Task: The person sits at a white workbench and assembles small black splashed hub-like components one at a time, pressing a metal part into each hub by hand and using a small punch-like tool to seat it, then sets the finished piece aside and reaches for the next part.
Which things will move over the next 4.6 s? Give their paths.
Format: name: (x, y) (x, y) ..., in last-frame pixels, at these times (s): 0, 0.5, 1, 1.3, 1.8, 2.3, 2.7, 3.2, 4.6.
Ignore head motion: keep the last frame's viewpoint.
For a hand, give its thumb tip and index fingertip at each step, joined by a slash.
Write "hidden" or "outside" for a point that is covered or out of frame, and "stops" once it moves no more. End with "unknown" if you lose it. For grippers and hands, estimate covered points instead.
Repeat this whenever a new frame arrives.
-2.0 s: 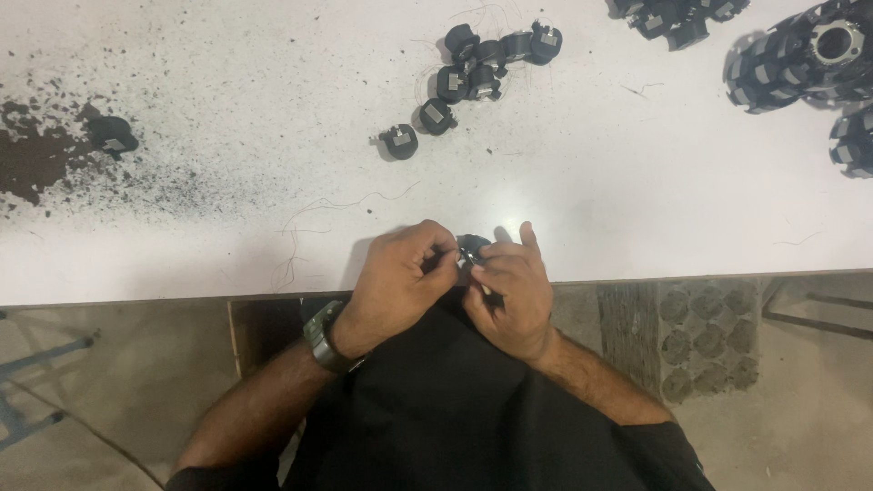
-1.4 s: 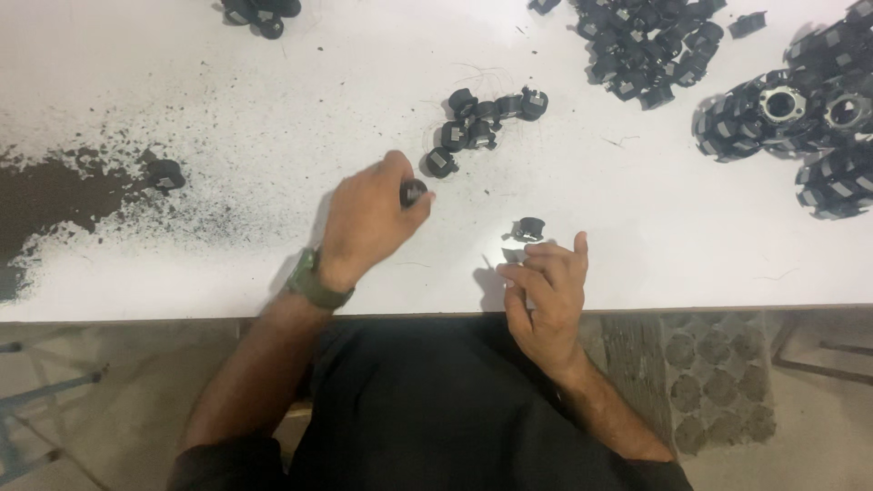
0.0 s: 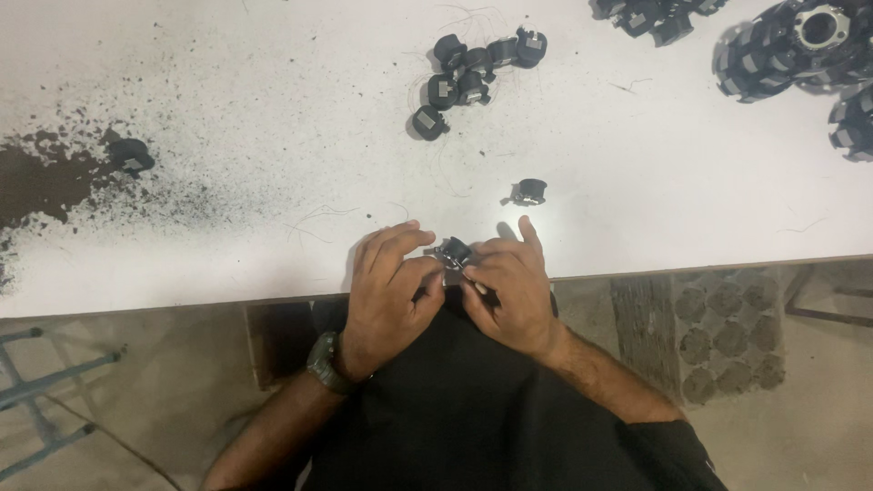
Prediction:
small metal tool with pale grip: (473, 281) (473, 288) (466, 285) (469, 284) (480, 230) (477, 236) (478, 235) (478, 236) (469, 236)
left hand: (437, 275)/(435, 266) (441, 269)/(440, 261) (439, 270)/(440, 263) (434, 270)/(437, 260) (447, 256)/(445, 245) (439, 258)/(439, 253) (436, 252)/(432, 238) (430, 265)/(427, 258) (434, 260)/(431, 254)
right hand: (465, 282)/(470, 272) (461, 284)/(468, 277) (459, 284)/(465, 285) (464, 279)/(465, 278) (458, 273)/(465, 244) (457, 278)/(464, 251) stops

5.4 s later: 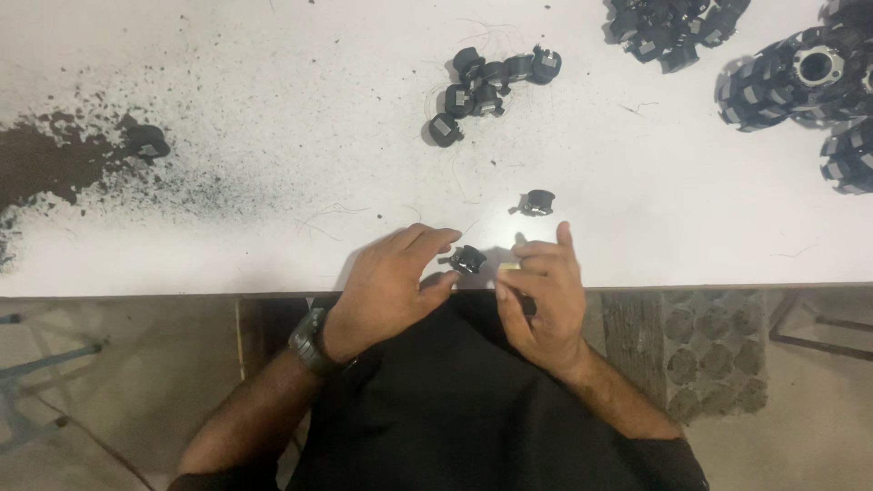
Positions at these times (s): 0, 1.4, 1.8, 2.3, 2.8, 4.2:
black coil bobbin: (468, 259) (471, 263) (470, 262) (507, 243) (555, 203) (555, 203)
black coil bobbin: (443, 130) (443, 130) (443, 130) (443, 130) (434, 159) (469, 262)
small metal tool with pale grip: (509, 266) (491, 298) (500, 298) (527, 277) (529, 234) (486, 295)
left hand: (454, 275)/(457, 236) (466, 280)/(465, 250) (464, 278)/(466, 249) (491, 261)/(491, 228) (446, 164)/(441, 153) (453, 279)/(456, 268)
right hand: (495, 279)/(503, 271) (486, 294)/(490, 287) (488, 297)/(497, 288) (521, 267)/(524, 260) (528, 258)/(519, 245) (477, 293)/(488, 290)

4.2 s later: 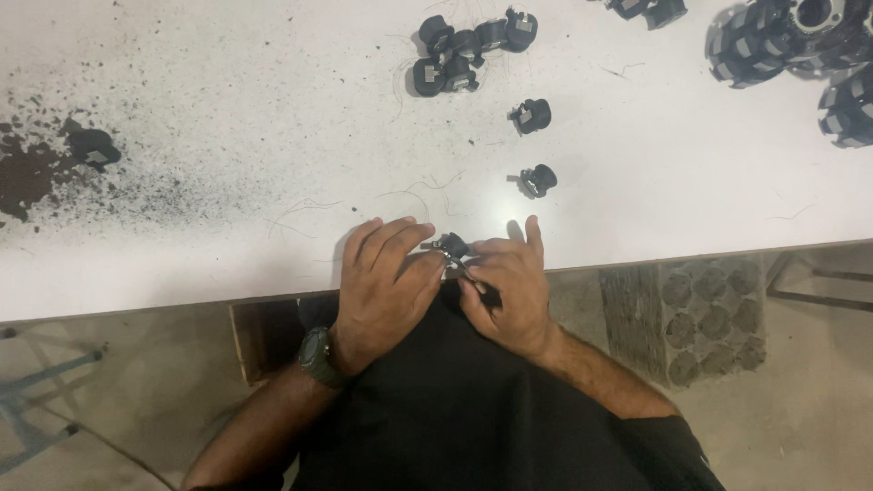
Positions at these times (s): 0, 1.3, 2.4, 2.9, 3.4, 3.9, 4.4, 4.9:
small metal tool with pale grip: (473, 280) (470, 286) (468, 289) (473, 256) (479, 222) (467, 231) (465, 235) (466, 295)
left hand: (438, 266)/(440, 255) (437, 269)/(433, 262) (433, 267)/(428, 260) (432, 270)/(432, 263) (422, 268)/(445, 219) (427, 272)/(427, 260) stops
right hand: (465, 278)/(475, 274) (462, 282)/(469, 280) (458, 282)/(464, 282) (456, 281)/(458, 283) (463, 264)/(467, 236) (447, 272)/(457, 246) (446, 275)/(457, 248) (457, 291)/(464, 283)

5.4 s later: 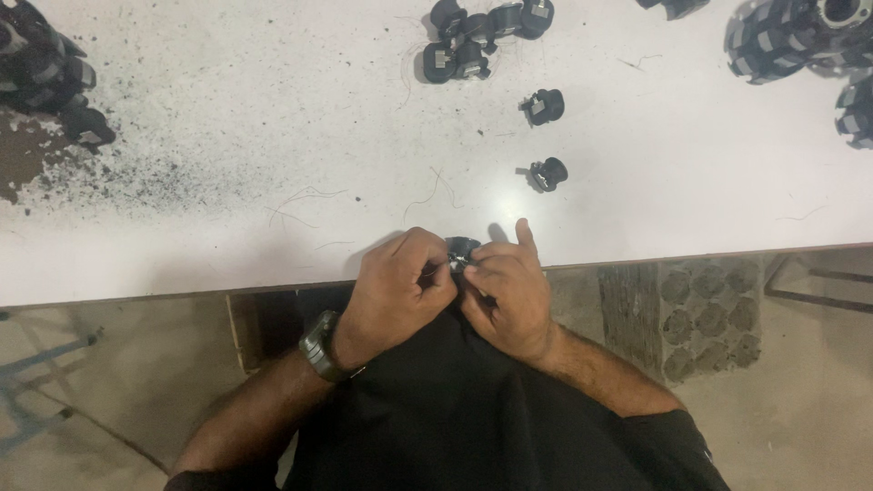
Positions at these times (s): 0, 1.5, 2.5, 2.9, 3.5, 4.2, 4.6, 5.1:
black coil bobbin: (461, 251) (551, 142) stops
black coil bobbin: (438, 61) (450, 236) (435, 240) (428, 244) (426, 250) (420, 252) (421, 249) (427, 245)
small metal tool with pale grip: (471, 280) (487, 216) (469, 274) (462, 277) (451, 282) hidden hidden (452, 218)
left hand: (447, 266)/(440, 258) (434, 255)/(434, 239) (429, 263)/(426, 258) (421, 260)/(418, 253) (414, 272)/(413, 265) (413, 267)/(408, 259) (412, 266)/(412, 257) (409, 246)/(406, 236)
right hand: (468, 279)/(473, 273) (460, 260)/(470, 229) (457, 269)/(456, 259) (446, 273)/(447, 264) (439, 274)/(439, 264) (439, 284)/(440, 285) (440, 272)/(433, 274) (460, 259)/(443, 231)

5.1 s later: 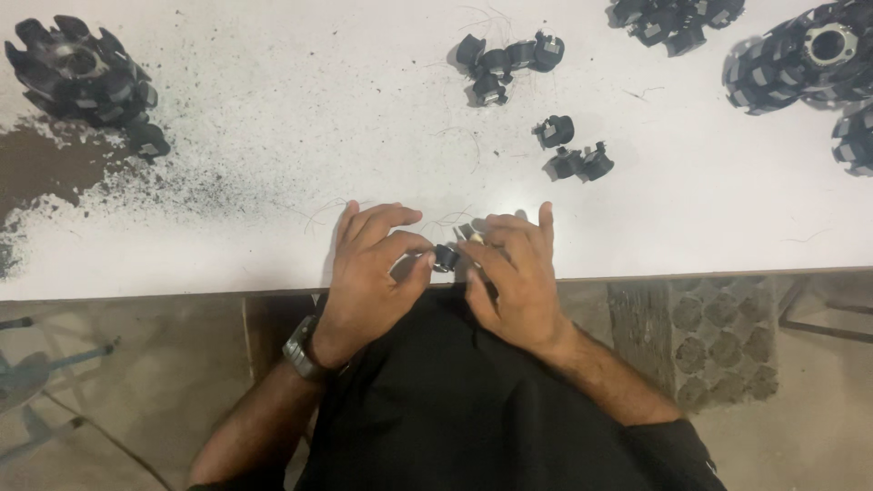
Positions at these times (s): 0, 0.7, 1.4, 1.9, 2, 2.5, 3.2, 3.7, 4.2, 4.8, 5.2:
black coil bobbin: (555, 131) (555, 131) (555, 131) (555, 131) (555, 131) (555, 131) (614, 72) (598, 11) hidden hidden hidden
black coil bobbin: (593, 164) (593, 164) (593, 164) (593, 164) (593, 164) (593, 164) (700, 98) (714, 70) stops
black coil bobbin: (562, 165) (562, 165) (562, 165) (562, 165) (562, 165) (562, 165) (652, 96) (670, 63) stops
black coil bobbin: (445, 256) (444, 265) (449, 263) (458, 262) (458, 262) (534, 216) (550, 111) hidden hidden hidden hidden
black coil bobbin: (487, 90) (487, 90) (487, 90) (487, 90) (487, 90) (487, 90) (487, 90) (455, 187) (451, 233) (470, 251) (466, 256)
small metal tool with pale grip: (468, 233) (467, 241) (481, 255) (476, 292) (475, 292) (543, 248) (591, 146) (548, 177) (479, 207) (512, 251) (486, 287)
left hand: (427, 258)/(425, 249) (426, 279)/(426, 272) (430, 274)/(424, 267) (447, 276)/(437, 272) (447, 276)/(436, 273) (510, 241)/(510, 231) (469, 131)/(453, 87) (441, 204)/(435, 183) (429, 252)/(421, 215) (456, 269)/(453, 256) (452, 271)/(453, 257)
right hand: (475, 272)/(460, 245) (446, 283)/(454, 252) (463, 288)/(471, 264) (466, 294)/(478, 290) (466, 293)/(477, 289) (536, 242)/(541, 236) (588, 159)/(598, 139) (564, 204)/(554, 188) (464, 254)/(471, 226) (492, 276)/(500, 263) (478, 286)/(486, 276)

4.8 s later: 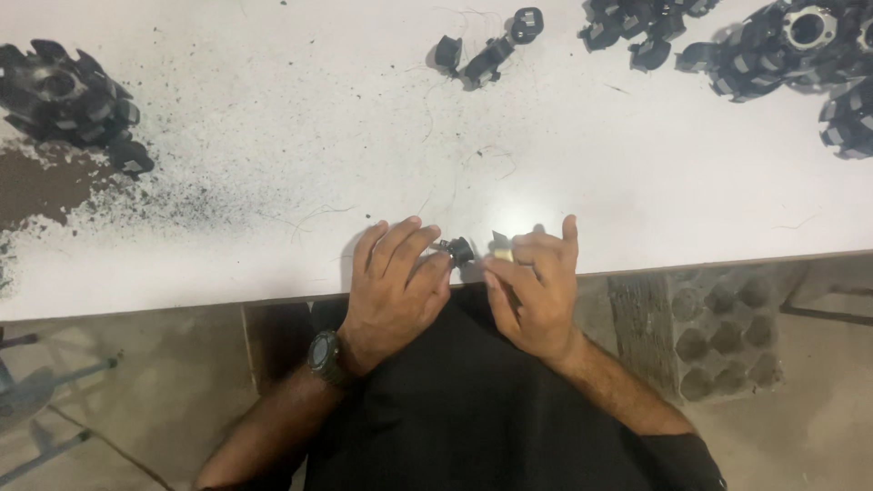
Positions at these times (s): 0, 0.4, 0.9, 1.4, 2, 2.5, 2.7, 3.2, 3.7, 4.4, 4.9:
black coil bobbin: (458, 252) (454, 257) (453, 257) (452, 257) (451, 258) (450, 249) (450, 250) (451, 256) (453, 258) (459, 256) (627, 115)
small metal tool with pale grip: (501, 250) (476, 287) (467, 289) (467, 292) (476, 267) (484, 245) (474, 227) (475, 234) (478, 234) (477, 293) (576, 187)
left hand: (446, 271)/(442, 258) (442, 273)/(442, 259) (432, 277)/(435, 269) (438, 272)/(441, 267) (438, 276)/(436, 271) (421, 255)/(414, 240) (435, 250)/(430, 243) (432, 268)/(432, 263) (435, 269)/(425, 265) (449, 268)/(439, 264) (495, 82)/(481, 57)
right hand: (483, 276)/(489, 262) (469, 287)/(476, 277) (459, 288)/(467, 280) (459, 288)/(464, 282) (460, 291)/(464, 290) (475, 272)/(470, 260) (455, 273)/(465, 239) (452, 276)/(463, 250) (466, 278)/(469, 255) (472, 287)/(470, 275) (573, 218)/(567, 202)

